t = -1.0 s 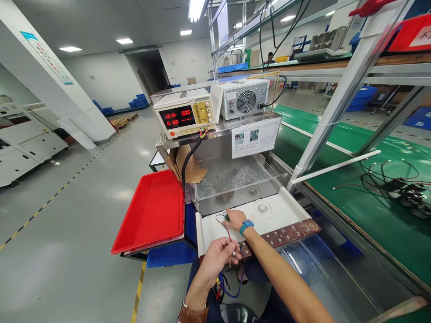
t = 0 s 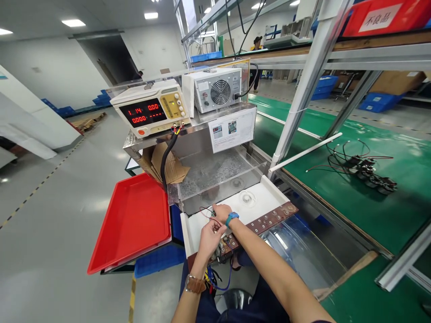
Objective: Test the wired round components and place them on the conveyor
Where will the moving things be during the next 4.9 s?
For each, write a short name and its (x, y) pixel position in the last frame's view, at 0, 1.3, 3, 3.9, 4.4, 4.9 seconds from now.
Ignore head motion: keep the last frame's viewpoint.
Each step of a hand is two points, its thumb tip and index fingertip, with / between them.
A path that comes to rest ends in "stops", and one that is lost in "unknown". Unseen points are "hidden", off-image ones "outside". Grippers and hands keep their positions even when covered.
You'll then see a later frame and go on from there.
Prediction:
round wired component: hidden hidden outside (212, 215) stops
left hand: (226, 226)/(221, 229) (223, 231)/(220, 233) (266, 230)/(258, 213) (203, 271)/(204, 281) (229, 267)/(234, 278) (219, 253)/(227, 264)
right hand: (212, 218)/(215, 210) (212, 219)/(213, 211) outside (214, 217)/(215, 214) stops

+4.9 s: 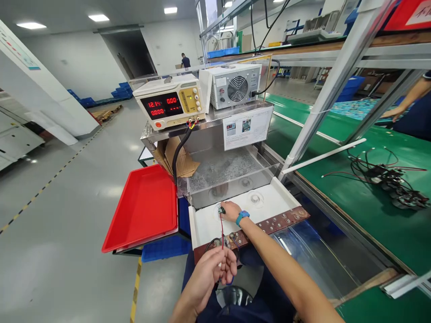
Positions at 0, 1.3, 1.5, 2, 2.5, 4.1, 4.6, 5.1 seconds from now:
round wired component: (222, 211) (223, 210) (222, 210) (223, 210) (223, 210) (295, 181) hidden hidden
left hand: (228, 247)/(234, 259) (232, 226)/(232, 230) (232, 226)/(232, 229) (231, 226)/(231, 230) (231, 226)/(232, 229) (226, 218)/(222, 215) unknown
right hand: (221, 214)/(222, 209) (222, 214)/(223, 208) (222, 214)/(223, 208) (221, 214)/(223, 208) (221, 215)/(223, 208) (286, 179)/(290, 180) outside outside

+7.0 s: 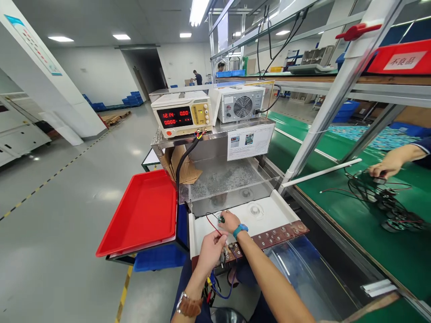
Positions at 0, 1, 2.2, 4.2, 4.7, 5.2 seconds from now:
round wired component: (222, 219) (223, 218) (222, 220) (404, 198) hidden hidden
right hand: (220, 224)/(221, 218) (220, 223)/(222, 217) (220, 223)/(221, 218) (383, 200)/(428, 208) outside outside

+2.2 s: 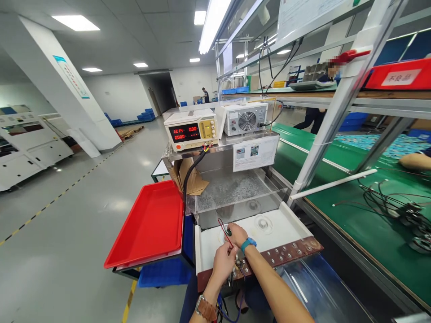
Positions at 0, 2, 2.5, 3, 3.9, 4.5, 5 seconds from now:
round wired component: (228, 231) (417, 214) hidden hidden hidden hidden hidden
round wired component: hidden outside outside outside (225, 231) stops
right hand: (227, 235)/(228, 230) (406, 215)/outside outside outside (221, 234)/(231, 228) (226, 237)/(229, 230) (227, 236)/(229, 229)

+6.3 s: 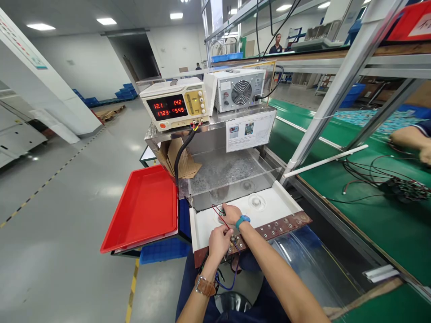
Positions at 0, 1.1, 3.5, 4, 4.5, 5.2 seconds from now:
round wired component: hidden hidden outside outside (247, 295) (222, 212)
right hand: (221, 217)/(223, 210) (221, 217)/(223, 210) outside outside (252, 309)/(236, 287) (221, 217)/(218, 208)

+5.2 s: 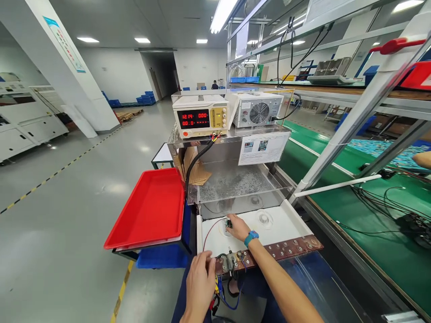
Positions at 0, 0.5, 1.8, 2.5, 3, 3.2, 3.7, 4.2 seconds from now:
left hand: (212, 257)/(212, 255) (209, 245)/(209, 241) (257, 259)/(257, 269) (240, 243)/(242, 244) stops

